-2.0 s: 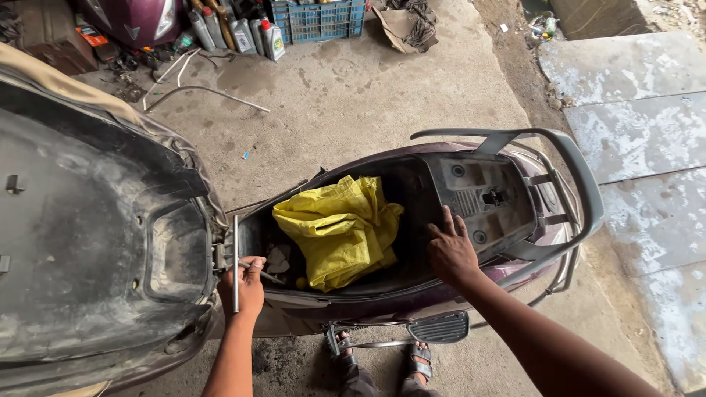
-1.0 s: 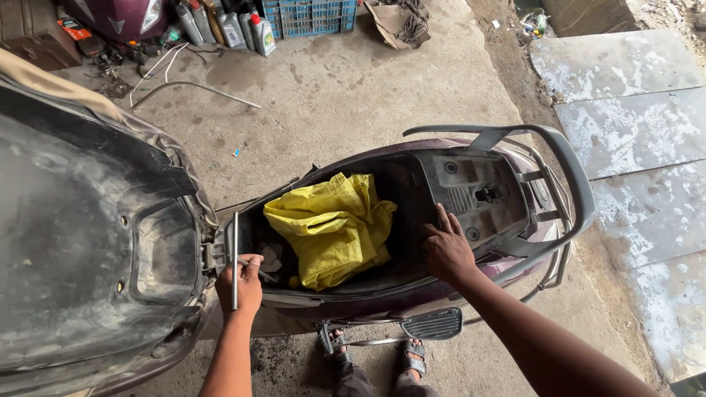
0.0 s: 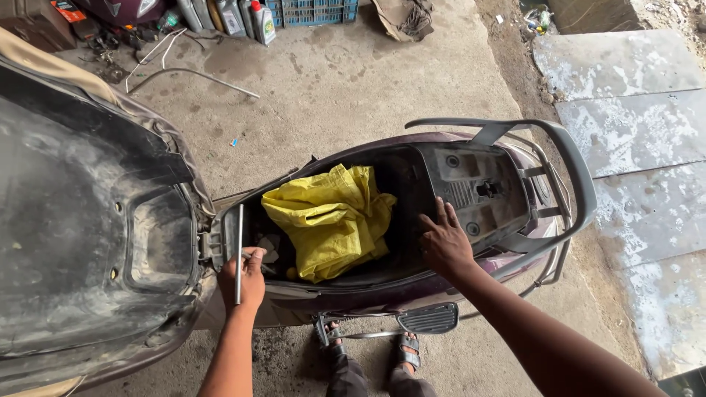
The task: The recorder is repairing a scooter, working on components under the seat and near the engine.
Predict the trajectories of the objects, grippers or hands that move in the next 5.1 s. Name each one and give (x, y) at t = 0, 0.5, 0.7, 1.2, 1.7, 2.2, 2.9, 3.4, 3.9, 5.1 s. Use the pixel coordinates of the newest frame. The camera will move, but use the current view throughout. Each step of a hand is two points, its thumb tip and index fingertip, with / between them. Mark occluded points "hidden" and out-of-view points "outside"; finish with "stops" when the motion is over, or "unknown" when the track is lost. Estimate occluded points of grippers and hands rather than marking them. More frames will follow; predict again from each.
metal T-handle socket wrench: (239, 255) (389, 211) (389, 218) (405, 226) (403, 223) (368, 244) (264, 227) (380, 183) (447, 116) (432, 118)
left hand: (262, 250)/(261, 254) (388, 214)/(383, 226) (400, 229)/(393, 235) (412, 244)/(407, 238) (413, 243)/(410, 244) (395, 240)/(394, 240) (273, 235)/(268, 236) (380, 222)/(380, 210) (378, 152)/(378, 143) (427, 112)/(469, 29)
right hand: (427, 247)/(436, 255) (423, 251)/(425, 247) (425, 249)/(425, 247) (425, 247)/(422, 244) (426, 247)/(421, 244) (398, 246)/(404, 230) (318, 238)/(317, 226) (389, 195)/(379, 201) (465, 91)/(471, 104) (451, 69)/(463, 70)

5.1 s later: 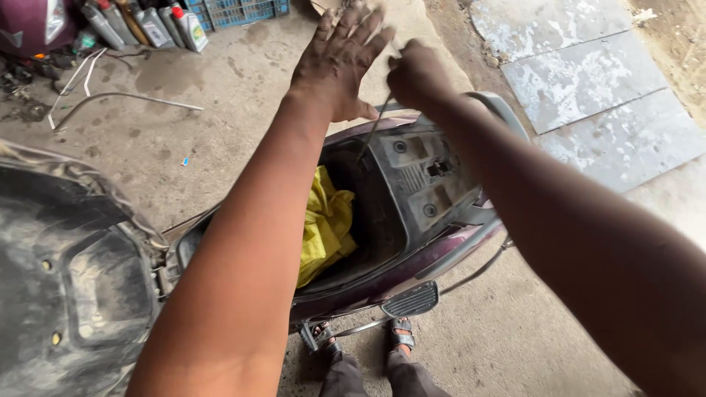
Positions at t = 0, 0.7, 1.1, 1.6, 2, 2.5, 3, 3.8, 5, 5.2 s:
metal T-handle socket wrench: (381, 114) (366, 105) (337, 110) (310, 120) (316, 114) (327, 108) (326, 102) (339, 107) (328, 87) (336, 97)
left hand: (372, 111)/(399, 16) (307, 104)/(320, 103) (353, 119)/(352, 96) (329, 125)/(328, 135) (333, 118)/(329, 120) (350, 115)/(332, 119) (340, 106)/(338, 99) (361, 111)/(346, 108) (332, 177)/(328, 165) (333, 174)/(333, 159)
right hand: (391, 60)/(404, 59) (345, 61)/(338, 33) (331, 53)/(320, 65) (339, 111)/(313, 63) (385, 202)/(377, 145) (384, 202)/(375, 144) (367, 184)/(365, 139) (346, 152)/(340, 145) (327, 120)/(339, 117) (339, 121)/(338, 116)

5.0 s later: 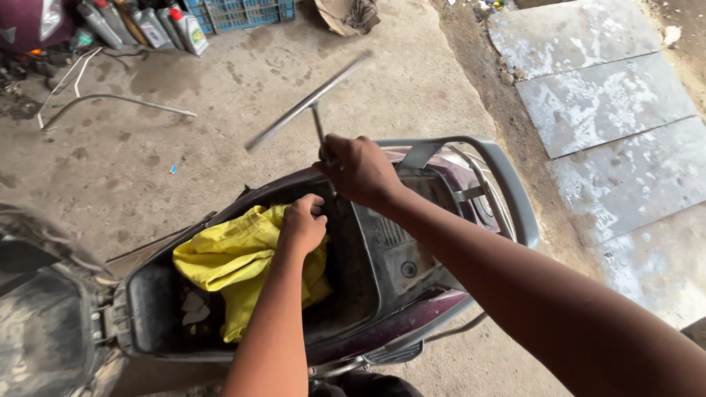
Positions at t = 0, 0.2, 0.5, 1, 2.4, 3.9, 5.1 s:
metal T-handle socket wrench: (320, 130) (329, 140) (329, 146) (320, 146) (399, 207) (407, 206) (409, 211)
left hand: (325, 218)/(322, 204) (326, 214)/(328, 197) (322, 216)/(329, 198) (324, 216)/(326, 196) (329, 200)/(332, 194) (325, 195)/(334, 197) (331, 195)/(341, 195)
right hand: (316, 167)/(331, 164) (331, 167)/(330, 162) (324, 171)/(326, 161) (316, 175)/(314, 158) (381, 197)/(384, 198) (383, 194)/(388, 194) (385, 196)/(389, 195)

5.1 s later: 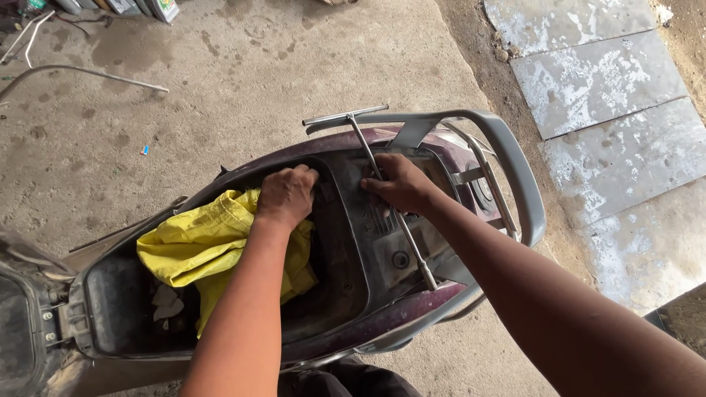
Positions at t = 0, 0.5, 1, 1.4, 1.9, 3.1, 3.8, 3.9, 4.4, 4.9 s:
metal T-handle socket wrench: (388, 198) (390, 198) (390, 197) (390, 197) (390, 198) (389, 195) (394, 193) (393, 196) (326, 250) (249, 281)
small metal bolt: hidden hidden hidden hidden hidden hidden hidden (288, 191) (279, 242) (240, 299)
left hand: (303, 179)/(314, 179) (305, 183)/(313, 178) (307, 186)/(313, 178) (306, 188)/(314, 177) (307, 186)/(311, 180) (301, 190)/(309, 183) (302, 189)/(301, 182) (290, 193)/(289, 191) (274, 244)/(284, 240) (233, 311)/(246, 291)
right hand: (362, 182)/(367, 181) (362, 181)/(368, 181) (362, 180)/(368, 181) (363, 181)/(369, 181) (363, 181)/(368, 180) (361, 179)/(364, 178) (366, 175)/(369, 175) (365, 177)/(368, 176) (291, 238)/(292, 238) (240, 300)/(257, 299)

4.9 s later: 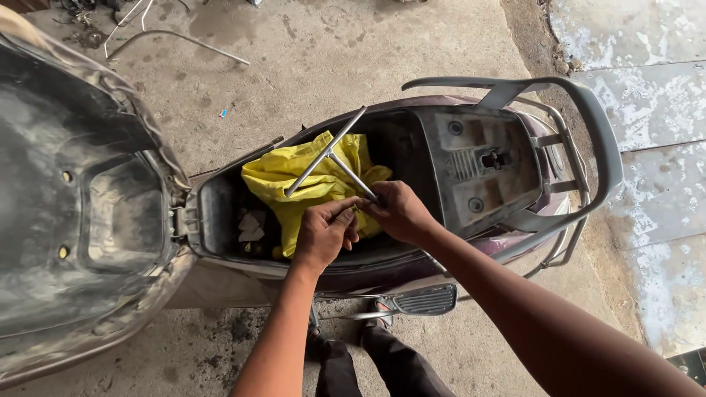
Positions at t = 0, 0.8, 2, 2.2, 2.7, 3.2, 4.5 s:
metal T-handle socket wrench: (366, 190) (360, 234) (343, 232) (344, 234) (322, 201) (296, 184) (236, 169)
small metal bolt: (359, 203) (336, 220) hidden hidden hidden hidden hidden
left hand: (355, 208)/(362, 199) (330, 221)/(336, 211) (273, 236)/(267, 241) (261, 218)/(254, 225) (263, 234)/(251, 231) (283, 287)/(268, 246) (214, 178)/(130, 150)
right hand: (360, 203)/(369, 207) (343, 217)/(342, 224) (327, 218)/(326, 229) (328, 216)/(332, 233) (310, 196)/(316, 217) (292, 203)/(299, 215) (229, 164)/(235, 159)

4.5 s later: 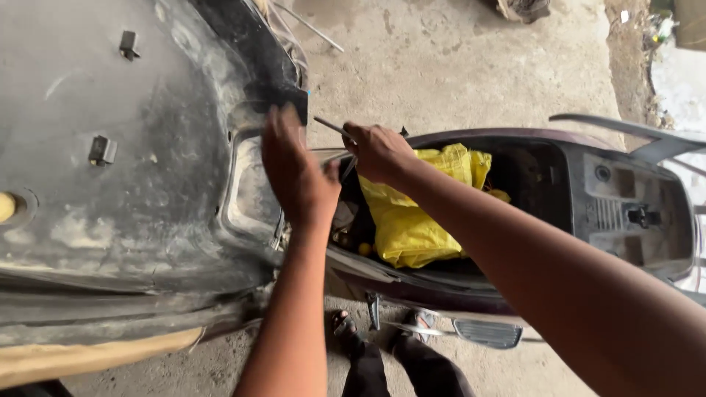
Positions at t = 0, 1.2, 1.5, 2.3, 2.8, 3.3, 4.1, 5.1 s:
metal T-handle socket wrench: (351, 149) (336, 153) (359, 174) (349, 157) (349, 158) (352, 148) (346, 149) (341, 143)
left hand: (336, 154)/(278, 109) (336, 151)/(334, 140) (353, 162)/(353, 155) (352, 164)/(347, 157) (357, 161)/(350, 155) (354, 157)/(350, 138) (356, 153)/(339, 155) (347, 153)/(345, 149)
right hand: (347, 143)/(352, 139) (343, 148)/(326, 103) (359, 165)/(357, 164) (356, 158)/(335, 141) (384, 136)/(345, 126) (367, 136)/(347, 152) (420, 162)/(392, 136) (417, 169)/(398, 145)

